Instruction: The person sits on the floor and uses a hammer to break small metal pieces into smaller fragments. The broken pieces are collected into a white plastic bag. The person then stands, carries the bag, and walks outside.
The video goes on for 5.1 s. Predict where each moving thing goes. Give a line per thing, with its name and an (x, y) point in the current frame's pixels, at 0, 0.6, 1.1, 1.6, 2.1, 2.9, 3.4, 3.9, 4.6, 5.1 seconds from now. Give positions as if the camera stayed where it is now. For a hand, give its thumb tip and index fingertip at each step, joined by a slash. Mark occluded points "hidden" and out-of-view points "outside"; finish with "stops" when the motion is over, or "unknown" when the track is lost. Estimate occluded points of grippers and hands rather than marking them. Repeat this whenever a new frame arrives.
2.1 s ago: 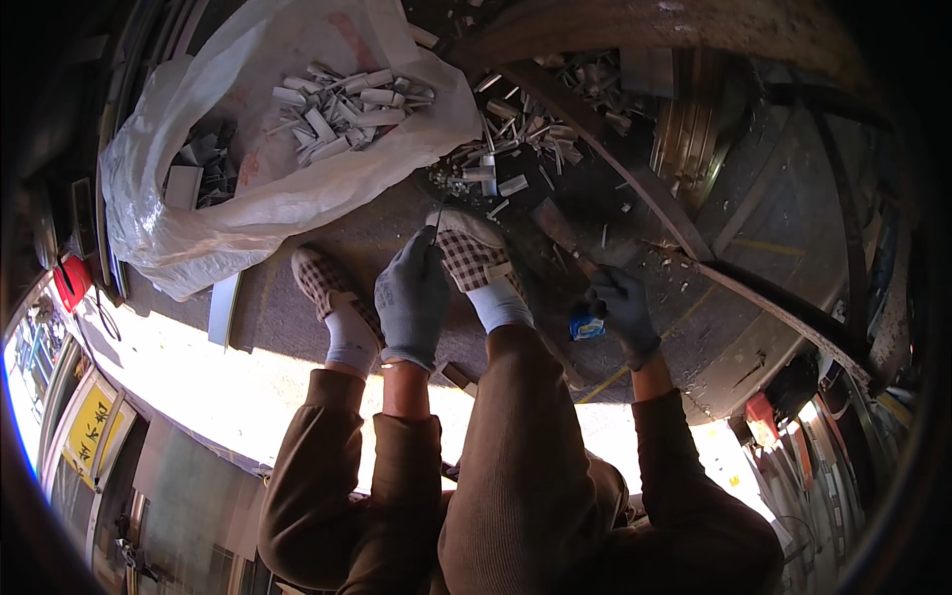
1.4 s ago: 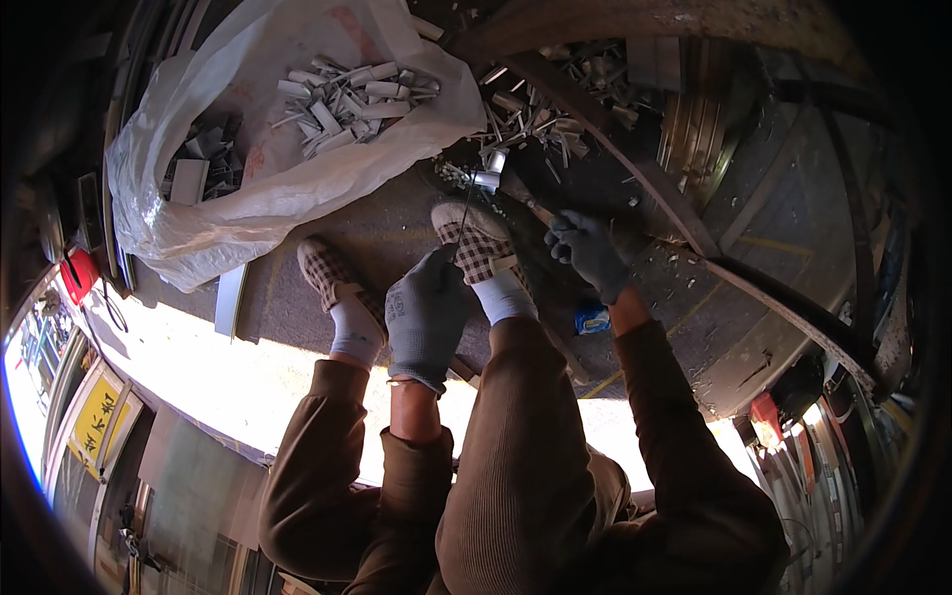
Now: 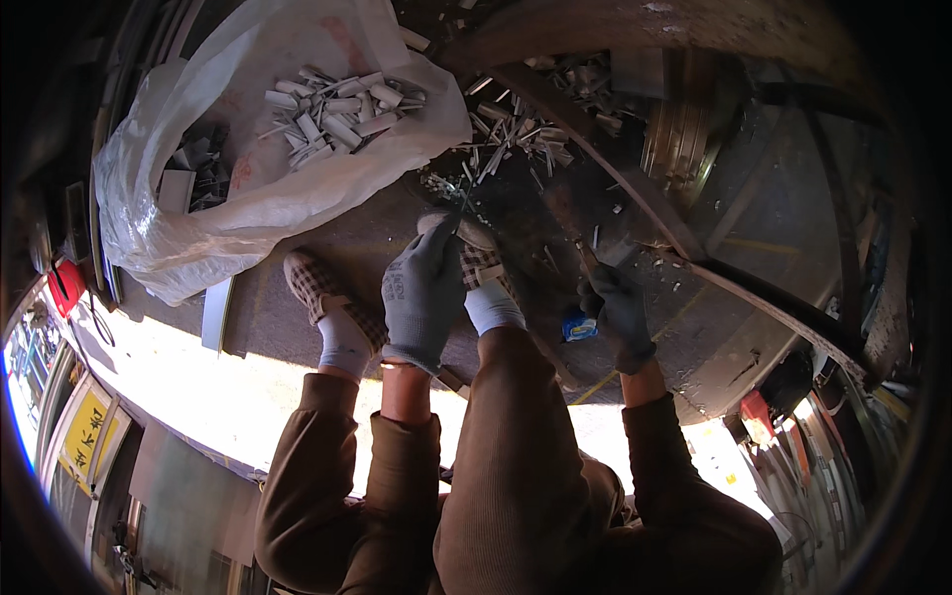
rusty scraper with wooden handle: (573, 228) (564, 171) (559, 201) (549, 214) (560, 223) (573, 200) (551, 193) (546, 186) (535, 171) (553, 209)
thin metal rod: (463, 205) (514, 142) (502, 191) (487, 198) (455, 207) (457, 206) (463, 181) (462, 181) (477, 166) (453, 192)
pile of aluminium offcuts: (515, 134) (513, 124) (511, 142) (508, 157) (518, 167) (497, 136) (495, 143) (495, 140) (493, 142) (498, 164)
left hand: (452, 242)/(454, 217) (505, 180)/(503, 161) (485, 230)/(488, 206) (468, 250)/(473, 227) (438, 251)/(440, 231) (441, 251)/(445, 232) (466, 213)/(464, 193) (453, 226)/(455, 200) (462, 212)/(464, 189) (445, 238)/(445, 214)
right hand: (594, 276)/(587, 270) (575, 191)/(563, 188) (574, 227)/(564, 223) (568, 236)/(556, 235) (591, 268)/(579, 259) (603, 260)/(599, 251) (576, 221)/(568, 217) (574, 221)/(564, 217) (551, 187)/(539, 189) (582, 245)/(573, 234)

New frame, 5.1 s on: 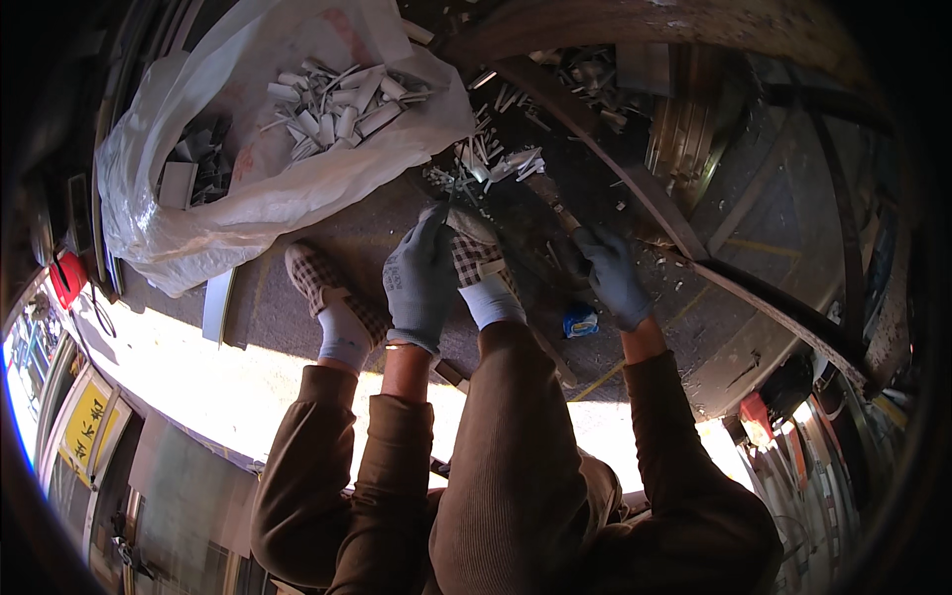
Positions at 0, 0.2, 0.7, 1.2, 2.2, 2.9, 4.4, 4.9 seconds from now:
rusty scraper with wooden handle: (555, 204) (559, 201) (528, 136) (492, 191) (541, 159) (538, 136) (554, 178) (562, 192)
thin metal rod: (454, 186) (446, 190) (449, 201) (439, 183) (468, 203) (453, 196) (460, 200) (489, 216)
pile of aluminium offcuts: (500, 158) (502, 157) (486, 150) (486, 150) (504, 158) (512, 144) (503, 150) (520, 155)
left hand: (445, 231)/(445, 207) (440, 234)/(441, 210) (441, 237)/(441, 211) (438, 224)/(434, 200) (459, 248)/(460, 227) (446, 246)/(443, 224) (449, 244)/(452, 221) (470, 271)/(474, 252)
right hand: (584, 240)/(575, 229) (595, 255)/(584, 244) (568, 205)/(559, 172) (528, 223)/(529, 208) (557, 197)/(549, 207) (540, 160)/(528, 174) (561, 220)/(552, 228) (578, 237)/(573, 241)

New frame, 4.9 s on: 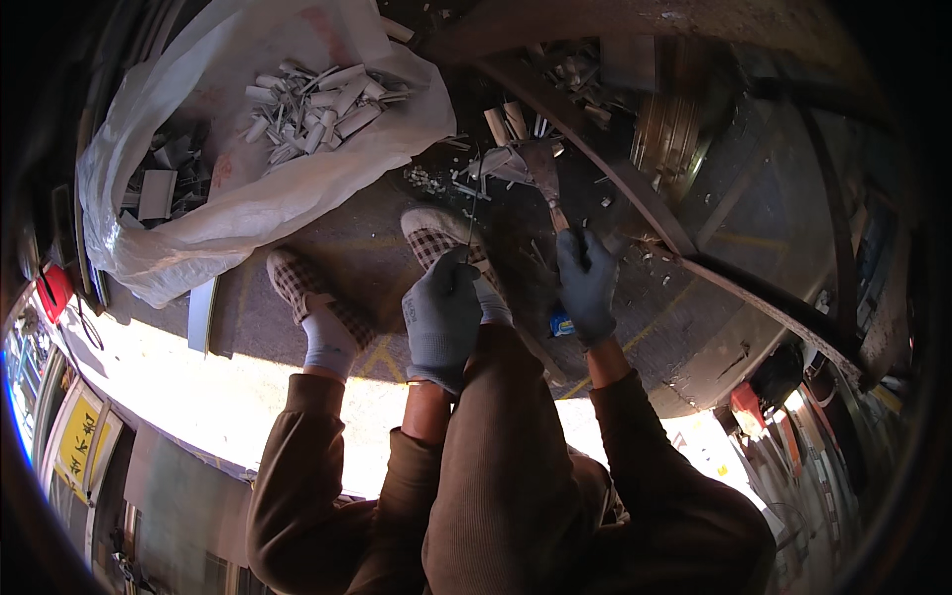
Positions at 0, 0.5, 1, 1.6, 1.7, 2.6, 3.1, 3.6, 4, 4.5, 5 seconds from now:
rusty scraper with wooden handle: (549, 190) (565, 210) (538, 207) (557, 218) (558, 214) (571, 217) (562, 175) (546, 168) (549, 178) (538, 195) (541, 200)
thin metal rod: (474, 216) (473, 215) (466, 210) (427, 210) (425, 209) (452, 189) (478, 179) (470, 174) (466, 160) (470, 189) (436, 203)
pile of aluminium offcuts: (506, 153) (514, 154) (502, 161) (509, 161) (506, 158) (491, 153) (486, 157) (484, 155) (484, 160) (483, 169) (486, 168)
left hand: (456, 272)/(460, 253) (460, 259)/(463, 243) (446, 262)/(452, 245) (414, 254)/(419, 235) (410, 256)/(415, 237) (437, 235)/(438, 213) (465, 221)/(466, 199) (462, 225)/(463, 200) (448, 224)/(449, 199) (456, 251)/(457, 233) (430, 253)/(428, 231)
right hand: (566, 235)/(561, 239) (595, 244)/(586, 231) (560, 227)/(554, 232) (592, 250)/(578, 238) (596, 250)/(583, 236) (596, 263)/(590, 268) (588, 207)/(580, 200) (569, 188)/(560, 186) (575, 207)/(565, 194) (563, 215)/(555, 215) (580, 224)/(571, 224)

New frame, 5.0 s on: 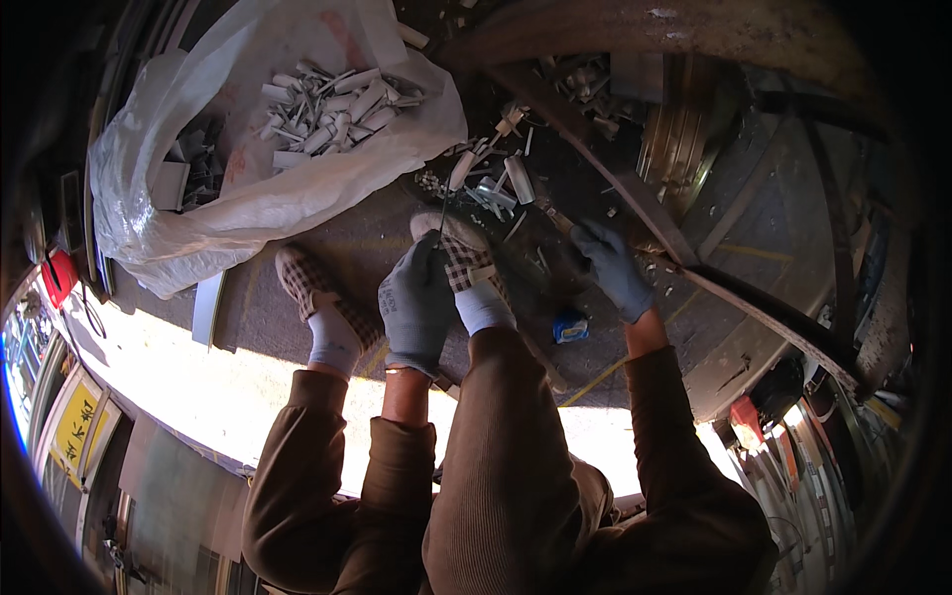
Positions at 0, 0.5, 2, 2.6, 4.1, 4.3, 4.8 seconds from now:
rusty scraper with wooden handle: (547, 208) (499, 133) (552, 223) (446, 109) (587, 219) (609, 208) (563, 197)
thin metal rod: (445, 208) (442, 213) (429, 220) (436, 218) (466, 197) (510, 140) (509, 161)
pile of aluminium offcuts: (494, 176) (477, 176) (494, 179) (473, 173) (473, 173) (521, 146) (508, 147)
left hand: (437, 256)/(436, 235) (437, 261)/(435, 239) (408, 271)/(417, 251) (418, 268)/(421, 248) (462, 238)/(465, 214) (495, 187)/(489, 163) (499, 192)/(495, 183)
right hand: (585, 233)/(576, 232) (555, 188)/(541, 182) (578, 254)/(569, 254) (540, 172)/(518, 151) (588, 252)/(591, 229) (605, 230)/(600, 211) (576, 222)/(553, 214)

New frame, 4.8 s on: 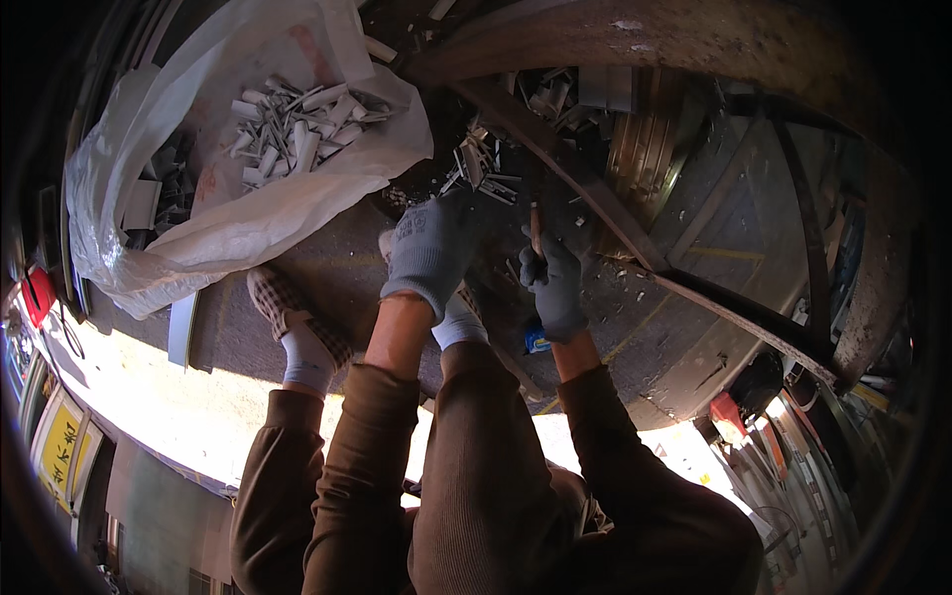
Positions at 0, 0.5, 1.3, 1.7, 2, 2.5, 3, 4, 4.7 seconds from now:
rusty scraper with wooden handle: (535, 208) (546, 178) (541, 206) (559, 213) (559, 186) (521, 214) (577, 256) (522, 223) (544, 222)
thin metal rod: (482, 174) (517, 142) (474, 165) (466, 161) (490, 152) (478, 231) (436, 227) (419, 224) (414, 223)
pile of aluminium offcuts: (480, 161) (486, 146) (496, 168) (504, 179) (510, 183) (494, 186) (500, 187) (480, 180) (491, 175)
left hand: (472, 205)/(467, 196) (516, 173)/(518, 157) (460, 208)/(461, 187) (466, 205)/(463, 182) (480, 189)/(475, 167) (456, 264)/(460, 252) (424, 267)/(423, 249) (411, 269)/(410, 248) (407, 270)/(404, 252)
right hand: (549, 233)/(526, 225) (556, 199)/(554, 185) (539, 238)/(527, 228) (563, 239)/(549, 233) (556, 198)/(555, 183) (532, 243)/(519, 249) (594, 284)/(586, 278) (543, 236)/(535, 240) (584, 261)/(581, 266)

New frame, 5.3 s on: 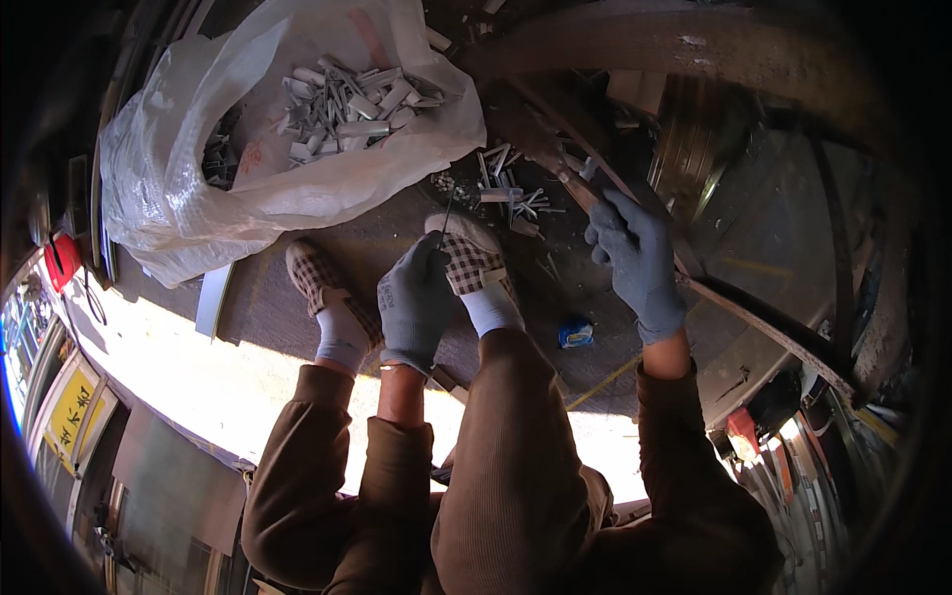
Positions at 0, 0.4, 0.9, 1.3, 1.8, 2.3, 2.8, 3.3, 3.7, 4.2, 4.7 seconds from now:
rusty scraper with wooden handle: (556, 164) (580, 289) (556, 242) (531, 217) (538, 219) (582, 223) (544, 150) (568, 187) (547, 206) (590, 217) (590, 262)
thin metal rod: (448, 213) (461, 219) (477, 220) (483, 215) (469, 212) (450, 216) (459, 215) (434, 222) (489, 214) (478, 209) (474, 211)
pile of aluminium offcuts: (509, 186) (509, 186) (521, 172) (515, 169) (509, 172) (529, 173) (508, 165) (517, 165) (509, 182) (521, 181) (518, 182)
left hand: (442, 256)/(441, 236) (451, 265)/(454, 245) (460, 268)/(464, 249) (464, 271)/(468, 252) (449, 262)/(452, 240) (436, 260)/(438, 242) (442, 263)/(445, 244) (432, 263)/(432, 247) (476, 272)/(477, 254) (464, 250)/(466, 231) (463, 253)/(465, 235)
right hand: (602, 221)/(590, 199) (601, 310)/(596, 316) (577, 274)/(568, 277) (552, 245)/(544, 246) (563, 241)/(552, 247) (613, 268)/(597, 259) (577, 215)/(567, 187) (591, 222)/(580, 224) (575, 235)/(565, 239) (602, 253)/(602, 241) (611, 292)/(604, 287)

